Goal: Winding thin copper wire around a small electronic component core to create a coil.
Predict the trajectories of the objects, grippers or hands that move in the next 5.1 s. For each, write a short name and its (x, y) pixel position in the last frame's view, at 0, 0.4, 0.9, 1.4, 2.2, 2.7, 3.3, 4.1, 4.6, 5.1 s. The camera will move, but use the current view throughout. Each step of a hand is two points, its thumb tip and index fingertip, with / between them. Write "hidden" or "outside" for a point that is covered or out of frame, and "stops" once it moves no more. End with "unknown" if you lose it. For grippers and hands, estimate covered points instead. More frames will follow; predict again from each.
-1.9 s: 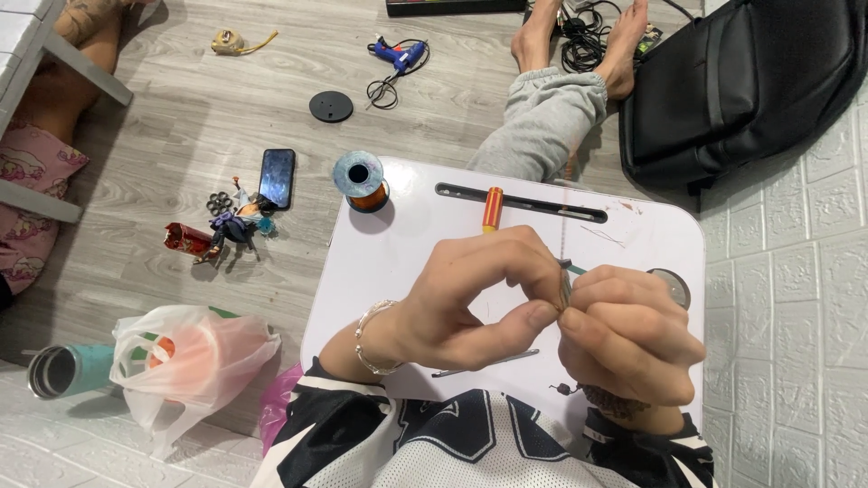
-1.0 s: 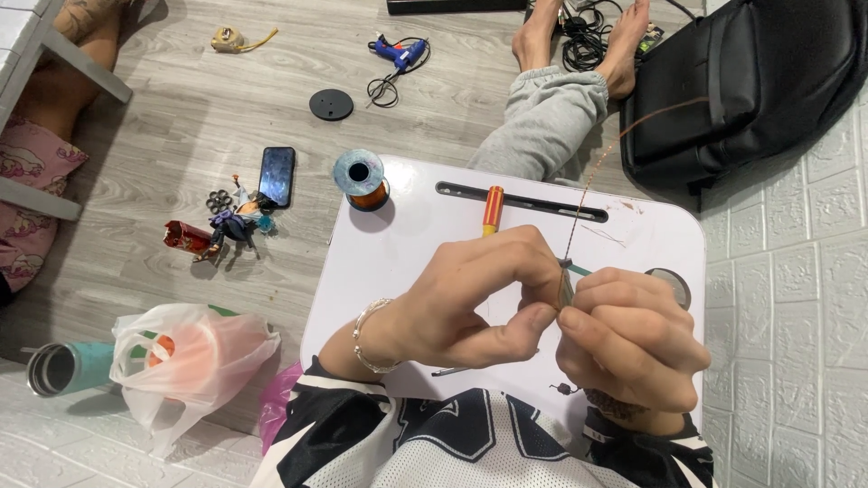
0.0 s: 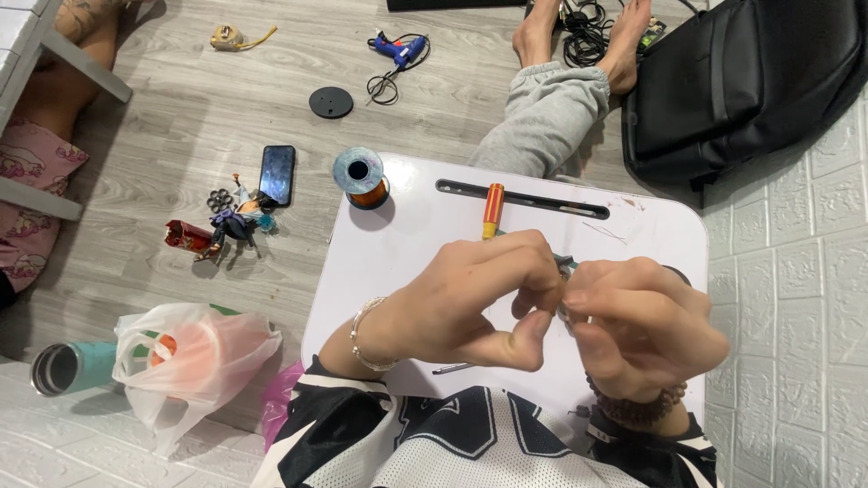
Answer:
thin twisted copper wire: (562, 282) (566, 205) (572, 214) (617, 224) (709, 279) (718, 264) (692, 207) (688, 224) (694, 227) (680, 247)
left hand: (542, 332)/(540, 309) (558, 304)/(557, 286) (553, 292)/(557, 278) (572, 285)/(575, 269) (557, 281)/(561, 272) (560, 284)/(559, 269) (563, 292)/(568, 278) (565, 273)/(568, 261) (570, 289)/(571, 273) (564, 287)/(567, 275)
right hand: (579, 325)/(581, 299) (582, 296)/(596, 278) (578, 277)/(587, 261) (599, 265)/(605, 254) (576, 295)/(590, 268) (583, 288)/(597, 264) (594, 285)/(604, 264) (585, 282)/(591, 266) (592, 274)/(603, 257) (589, 284)/(598, 270)

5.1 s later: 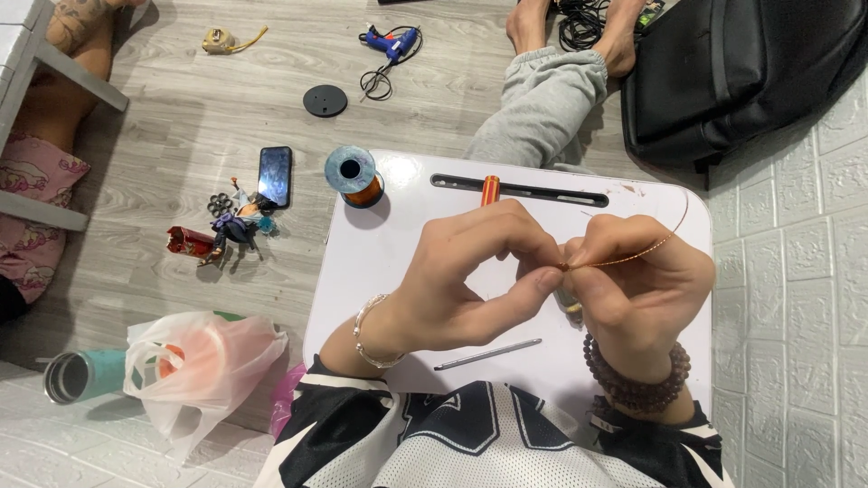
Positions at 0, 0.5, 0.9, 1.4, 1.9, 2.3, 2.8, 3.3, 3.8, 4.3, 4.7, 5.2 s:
thin twisted copper wire: (670, 236) (673, 238) (659, 239) (648, 235) (649, 231) (652, 231) (654, 236) (657, 244) (661, 248) (643, 240) (645, 239) (666, 254)
left hand: (550, 281)/(552, 270) (535, 275)/(543, 266) (549, 283)/(565, 268) (557, 292)/(563, 275) (554, 289)/(561, 280) (553, 274)/(556, 280) (558, 281)/(561, 266) (557, 291)/(565, 279) (559, 298)/(563, 279) (561, 299)/(563, 283) stops
right hand: (580, 276)/(587, 262) (569, 279)/(579, 259) (580, 285)/(582, 264) (580, 288)/(576, 266) (573, 288)/(571, 266) (575, 282)/(567, 261) (575, 279)/(571, 259) (575, 287)/(569, 271) (574, 297)/(576, 279) (575, 295)/(585, 274) (583, 295)/(578, 275) (586, 301)/(588, 292)

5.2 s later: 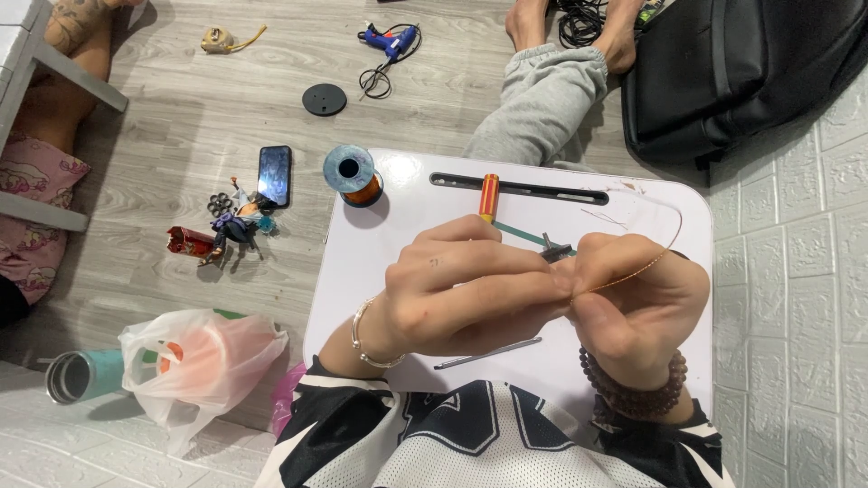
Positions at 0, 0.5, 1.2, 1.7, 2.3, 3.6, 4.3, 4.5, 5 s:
thin twisted copper wire: (663, 252) (683, 269) (719, 251) (726, 259) (647, 284) (738, 379) (753, 380) (697, 361) (666, 293)
left hand: (561, 302)/(565, 287) (550, 312)/(549, 295) (552, 314)/(546, 300) (560, 300)/(558, 287) (565, 297)/(562, 287) (549, 312)/(543, 306) (551, 312)/(546, 303) stops
right hand: (584, 300)/(586, 291) (578, 304)/(587, 286) (579, 306)/(587, 281) (587, 299)/(601, 275) (596, 294)/(603, 276) (555, 310)/(569, 306) (557, 316)/(572, 308) (553, 316)/(572, 306) (568, 298)/(583, 288)

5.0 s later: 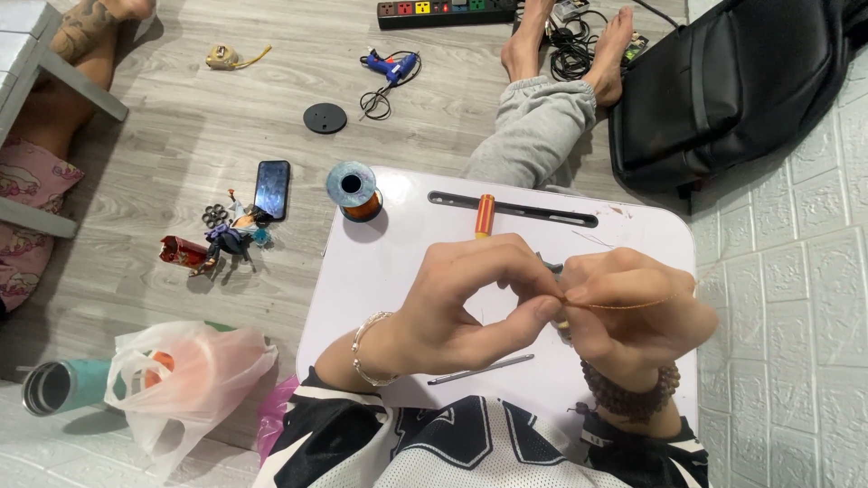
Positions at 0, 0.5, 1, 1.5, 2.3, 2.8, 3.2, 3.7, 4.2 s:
thin twisted copper wire: (658, 302) (687, 331) (726, 299) (710, 342) (710, 360) (710, 366) (714, 357) (709, 353) hidden
left hand: (549, 313)/(548, 306) (547, 309)/(544, 304) (542, 306)/(539, 296) (534, 317)/(531, 307) (537, 331)/(536, 318) (535, 328)/(535, 315) (537, 327)/(536, 314) (533, 317)/(535, 306) (545, 319)/(548, 296)
right hand: (566, 308)/(580, 298) (556, 310)/(571, 300) (560, 308)/(573, 294) (547, 313)/(562, 308) (550, 326)/(563, 320) (553, 329)/(561, 321) (556, 329)/(562, 321) (550, 316)/(556, 310) (622, 260)/(615, 293)

